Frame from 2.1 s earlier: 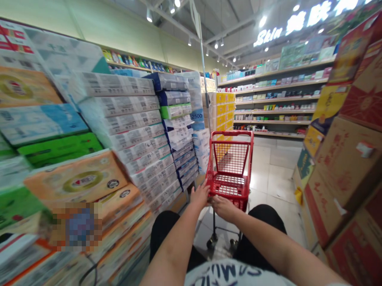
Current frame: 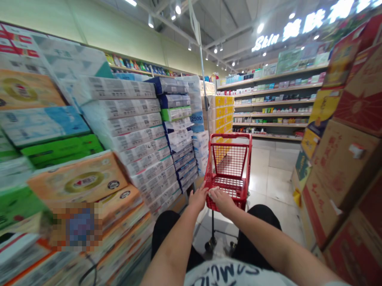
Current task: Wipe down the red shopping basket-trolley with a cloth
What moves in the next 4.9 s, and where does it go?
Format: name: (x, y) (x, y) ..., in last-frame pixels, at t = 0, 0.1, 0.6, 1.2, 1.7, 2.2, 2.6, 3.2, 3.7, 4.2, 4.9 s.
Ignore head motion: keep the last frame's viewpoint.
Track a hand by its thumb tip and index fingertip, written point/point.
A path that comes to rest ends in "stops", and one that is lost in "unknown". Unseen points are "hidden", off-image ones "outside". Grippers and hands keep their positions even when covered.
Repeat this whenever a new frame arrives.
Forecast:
red shopping trolley: (228, 179) (228, 180) (228, 180) (227, 181) (225, 178) (225, 177) (224, 175) (222, 174) (219, 175) stops
small whitish cloth: (213, 192) (213, 197) (215, 198) (217, 199) (214, 193) (213, 198) (215, 199) (216, 205) (219, 201) (214, 201) (215, 205)
left hand: (207, 193)/(210, 190) (207, 193)/(210, 190) (205, 192)/(208, 190) (204, 192)/(207, 190) (204, 196)/(204, 188) (202, 196)/(201, 187) (203, 196)/(202, 187) (203, 196)/(203, 186) (201, 197)/(203, 189) (204, 199)/(203, 191) (209, 199)/(213, 192)

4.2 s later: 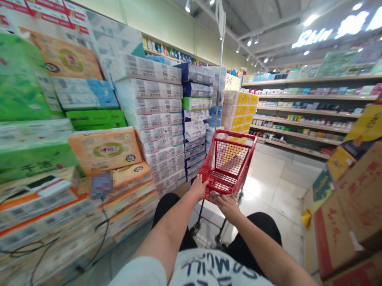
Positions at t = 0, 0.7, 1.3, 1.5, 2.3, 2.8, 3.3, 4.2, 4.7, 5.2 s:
small whitish cloth: (217, 196) (217, 200) (215, 203) (216, 206) (219, 212) (223, 207) (217, 199) (218, 197) (223, 189) (220, 192)
left hand: (208, 192)/(208, 184) (212, 193)/(217, 188) stops
right hand: (219, 206)/(215, 203) (218, 206)/(216, 205) (215, 208)/(213, 209) (218, 209)/(214, 209) (219, 215)/(216, 217) (219, 211)/(219, 214) (218, 205)/(215, 203) (221, 198)/(217, 194) (222, 191)/(223, 191) (221, 195)/(220, 194)

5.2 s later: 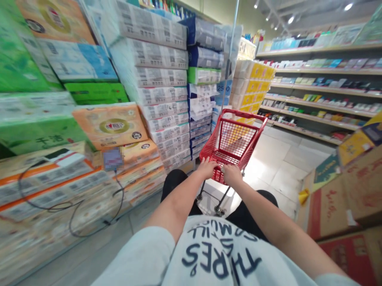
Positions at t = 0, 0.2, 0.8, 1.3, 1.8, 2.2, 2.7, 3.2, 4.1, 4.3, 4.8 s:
small whitish cloth: (223, 169) (223, 169) (223, 170) (226, 170) (216, 170) (221, 178) (216, 180) (219, 172) (219, 168) (217, 166) (212, 167)
left hand: (212, 171)/(219, 167) (212, 171)/(219, 167) (210, 170)/(217, 166) (212, 169)/(217, 166) (207, 170)/(213, 165) (209, 171)/(216, 170) (211, 175)/(218, 174) (212, 175)/(220, 170) (206, 174)/(216, 171) (204, 174)/(215, 171) (200, 169)/(207, 168)
right hand: (225, 172)/(223, 171) (224, 172)/(224, 172) (223, 171)/(223, 172) (228, 172)/(226, 171) (224, 183)/(214, 177) (222, 185)/(218, 183) (216, 185)/(212, 184) (221, 181)/(215, 175) (217, 167)/(218, 168) (216, 167)/(217, 170) (211, 173)/(209, 168)

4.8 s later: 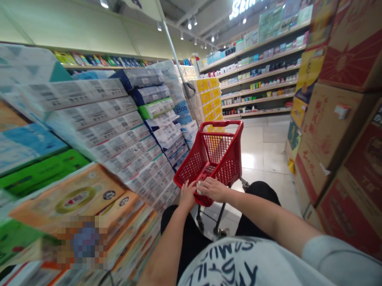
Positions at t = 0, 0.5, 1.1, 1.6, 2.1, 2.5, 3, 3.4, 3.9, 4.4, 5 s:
red shopping trolley: (211, 165) (216, 166) (224, 161) (227, 161) (225, 161) (229, 160) (227, 159) (227, 159) (227, 158) (226, 160) (226, 162)
small whitish cloth: (200, 188) (206, 188) (210, 180) (209, 180) (207, 179) (208, 182) stops
left hand: (191, 195)/(199, 190) (212, 198)/(208, 187) (205, 185)/(208, 184) (206, 185)/(208, 185) (205, 185)/(209, 184) (206, 186)/(209, 183) (208, 187)/(211, 184) (208, 187)/(210, 184) (206, 187)/(210, 185) (205, 187)/(208, 183) (204, 186)/(208, 182)
right hand: (202, 194)/(198, 190) (206, 185)/(209, 188) (214, 181)/(209, 177) (211, 179)/(212, 180) (208, 180)/(210, 182) (208, 183)/(209, 183) (208, 185)/(208, 184) (207, 184)/(210, 185) (208, 183)/(211, 185) (207, 185)/(207, 185) (208, 185)/(208, 184)

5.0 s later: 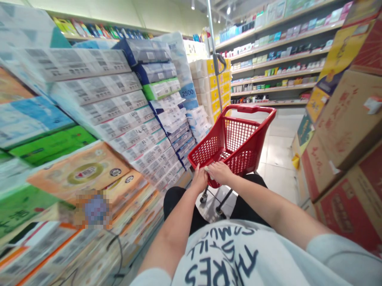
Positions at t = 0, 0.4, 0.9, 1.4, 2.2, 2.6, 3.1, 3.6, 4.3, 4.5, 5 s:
small whitish cloth: (208, 169) (208, 169) (207, 168) (211, 176) (210, 183) (210, 184) (213, 183) (206, 169) (210, 167) (212, 168) (219, 155)
right hand: (209, 171)/(209, 171) (209, 171)/(209, 170) (212, 175)/(205, 171) (211, 181)/(209, 182) (210, 186)/(210, 187) (211, 189)/(210, 189) (213, 186)/(211, 186) (211, 172)/(205, 170) (214, 171)/(214, 171) (213, 169)/(210, 167) (218, 162)/(218, 163)

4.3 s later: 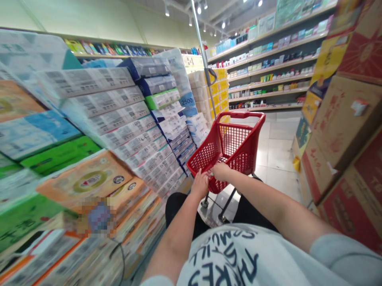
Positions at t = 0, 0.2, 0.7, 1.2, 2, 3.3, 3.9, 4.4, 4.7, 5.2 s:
small whitish cloth: (211, 172) (213, 174) (219, 161) (219, 164) (220, 164) (217, 179) (217, 183) (212, 181) stops
right hand: (215, 176)/(215, 177) (214, 174)/(210, 173) (218, 168)/(218, 168) (219, 168)/(218, 169) (222, 175)/(215, 166) (217, 185)/(213, 184) (219, 186)/(214, 186) (213, 188)/(207, 186) (215, 188)/(210, 188) (213, 190)/(205, 187)

